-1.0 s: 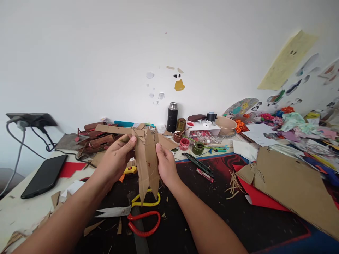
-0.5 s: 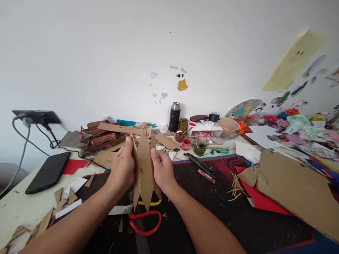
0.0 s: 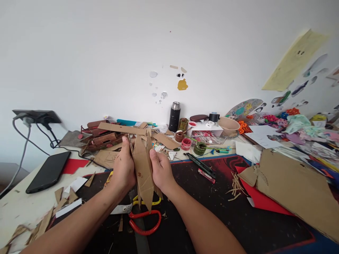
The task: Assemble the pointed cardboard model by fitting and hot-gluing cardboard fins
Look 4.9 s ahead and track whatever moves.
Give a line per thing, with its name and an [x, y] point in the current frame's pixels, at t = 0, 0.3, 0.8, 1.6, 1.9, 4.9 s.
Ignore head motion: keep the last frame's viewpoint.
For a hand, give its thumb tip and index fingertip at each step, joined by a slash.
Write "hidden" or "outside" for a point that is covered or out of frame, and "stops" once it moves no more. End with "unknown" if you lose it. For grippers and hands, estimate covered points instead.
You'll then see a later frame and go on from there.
left hand: [126, 135]/[139, 139] [126, 135]/[139, 140] [126, 133]/[136, 140] [129, 134]/[139, 142] [131, 134]/[138, 142] [74, 118]/[89, 130]

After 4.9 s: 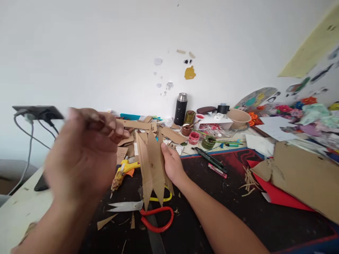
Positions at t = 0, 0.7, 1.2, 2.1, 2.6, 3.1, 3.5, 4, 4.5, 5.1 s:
pointed brown cardboard model: [152, 167] [159, 159] [157, 161] [157, 163] [163, 157] [162, 158] [167, 156] [168, 154] [171, 151] [170, 151]
left hand: [76, 113]/[95, 126] [146, 136]/[153, 138] [146, 138]/[156, 141] [148, 140]/[158, 142] [151, 141]/[161, 144] [152, 141]/[162, 142] [158, 145]/[169, 150] [161, 145]/[170, 152] [163, 147]/[171, 160] [165, 149]/[170, 158]
right hand: [163, 143]/[157, 156] [171, 138]/[162, 151] [166, 140]/[156, 152] [166, 142]/[157, 156] [174, 136]/[165, 149] [171, 138]/[163, 151] [176, 136]/[166, 146] [178, 135]/[164, 143] [182, 133]/[170, 139] [182, 133]/[169, 141]

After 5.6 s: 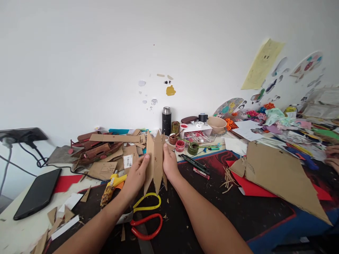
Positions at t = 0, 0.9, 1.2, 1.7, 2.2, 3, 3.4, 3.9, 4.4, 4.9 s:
pointed brown cardboard model: [156, 161] [151, 168] [150, 169] [149, 168] [142, 152] [144, 152] [141, 153] [140, 161] [139, 162] [144, 164]
left hand: [151, 153]/[155, 158] [145, 152]/[149, 154] [149, 155]/[151, 159] [150, 156]/[152, 160] [148, 159]/[136, 154] [139, 159]/[149, 156] [139, 147]/[139, 144] [145, 160]/[145, 156] [141, 160]/[143, 155] [141, 163]/[142, 165]
right hand: [164, 142]/[155, 151] [157, 146]/[146, 154] [157, 146]/[143, 153] [156, 148]/[148, 164] [162, 145]/[146, 157] [149, 149]/[147, 158] [142, 156]/[145, 164] [147, 153]/[151, 162] [147, 158]/[151, 166] [147, 161]/[148, 165]

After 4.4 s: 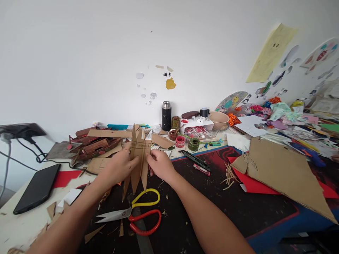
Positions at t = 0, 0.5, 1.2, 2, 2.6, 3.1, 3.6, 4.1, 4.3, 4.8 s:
pointed brown cardboard model: [137, 158] [143, 160] [141, 161] [140, 165] [140, 170] [142, 168] [146, 172] [148, 174] stops
left hand: [140, 156]/[142, 151] [140, 159]/[141, 161] [139, 158]/[140, 156] [138, 163]/[142, 160] [142, 163]/[146, 163] [142, 163]/[146, 165] [145, 166]/[149, 167] [146, 168]/[147, 171] stops
right hand: [146, 154]/[150, 162] [146, 157]/[148, 161] [145, 157]/[146, 162] [147, 153]/[149, 161] [151, 148]/[151, 155] [151, 145]/[152, 155] [154, 147]/[156, 156] [158, 143]/[155, 153] [157, 144]/[155, 153] [160, 140]/[155, 150]

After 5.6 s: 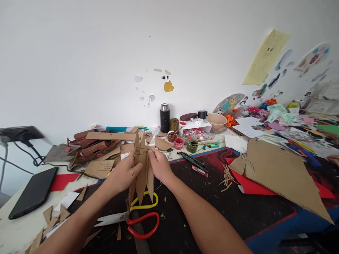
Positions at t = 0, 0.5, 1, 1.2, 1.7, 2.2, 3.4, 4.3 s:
pointed brown cardboard model: [142, 166] [142, 165] [142, 163] [141, 163] [140, 161] [137, 158] [133, 154] [124, 150]
left hand: [141, 162]/[141, 165] [141, 161]/[144, 161] [142, 161]/[144, 162] [141, 159]/[146, 158] [140, 160]/[140, 164] [135, 156]/[137, 155] [131, 151]/[132, 149] [123, 147]/[124, 144]
right hand: [149, 150]/[148, 159] [147, 150]/[144, 157] [146, 153]/[146, 161] [146, 151]/[143, 158] [144, 156]/[143, 162] [141, 157]/[142, 163] [138, 159]/[142, 168] [135, 162]/[142, 172]

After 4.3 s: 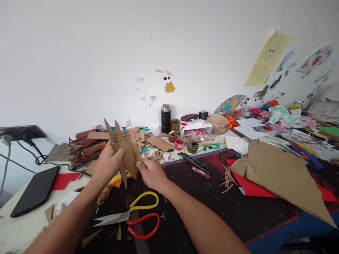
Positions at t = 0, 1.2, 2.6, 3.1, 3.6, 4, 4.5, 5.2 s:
pointed brown cardboard model: [124, 150] [116, 144] [133, 157] [134, 157] [135, 158] [129, 155] [131, 158] [135, 160]
right hand: [136, 162]/[142, 172] [136, 162]/[143, 172] [141, 154]/[146, 166] [145, 149]/[145, 162] [141, 153]/[145, 166] [145, 149]/[144, 163] [146, 148]/[147, 162] [145, 149]/[144, 162]

